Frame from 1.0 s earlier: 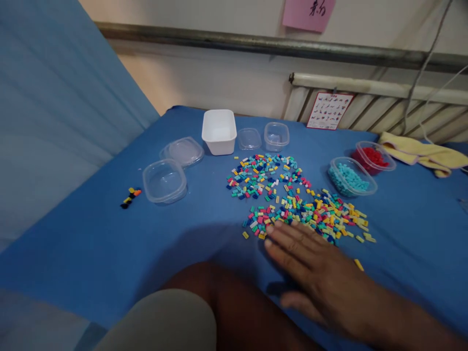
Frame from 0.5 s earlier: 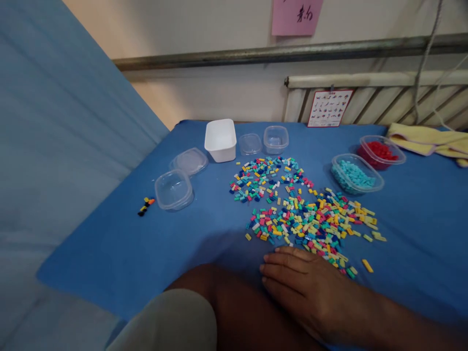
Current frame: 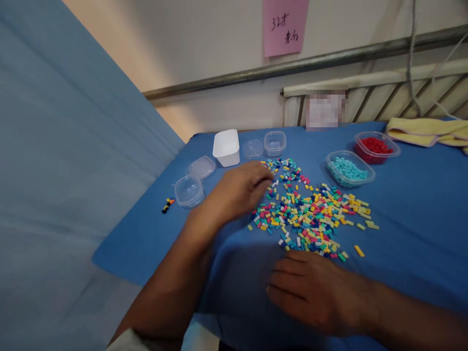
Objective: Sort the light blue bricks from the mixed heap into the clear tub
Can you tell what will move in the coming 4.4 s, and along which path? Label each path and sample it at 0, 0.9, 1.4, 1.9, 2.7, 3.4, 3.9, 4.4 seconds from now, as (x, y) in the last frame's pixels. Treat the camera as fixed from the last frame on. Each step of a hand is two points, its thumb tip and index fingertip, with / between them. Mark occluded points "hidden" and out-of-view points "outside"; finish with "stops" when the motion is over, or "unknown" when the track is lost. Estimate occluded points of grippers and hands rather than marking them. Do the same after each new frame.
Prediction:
light blue brick: hidden hidden hidden hidden (251, 192) (338, 168) hidden hidden
right hand: (277, 298)/(270, 291) (277, 298)/(271, 296) (276, 297)/(273, 296) (278, 296)/(273, 296) (278, 296)/(276, 298) (274, 289)/(279, 290) (276, 291)/(283, 291) (276, 293)/(280, 297)

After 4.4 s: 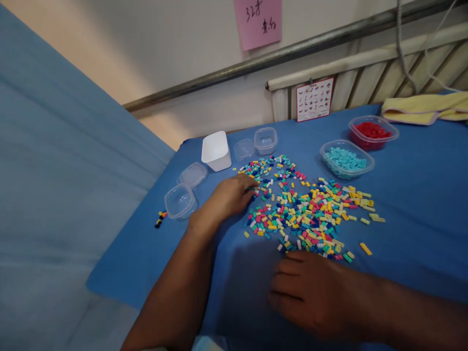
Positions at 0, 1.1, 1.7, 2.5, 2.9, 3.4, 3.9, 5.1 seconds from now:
light blue brick: hidden hidden hidden (258, 179) (319, 169) hidden hidden hidden
left hand: (252, 191)/(259, 187) (243, 180)/(249, 178) (251, 186)/(255, 187) (258, 180)/(261, 180) (315, 169)/(319, 169) (286, 147)/(290, 146) (258, 177)/(264, 178) (266, 172)/(270, 171)

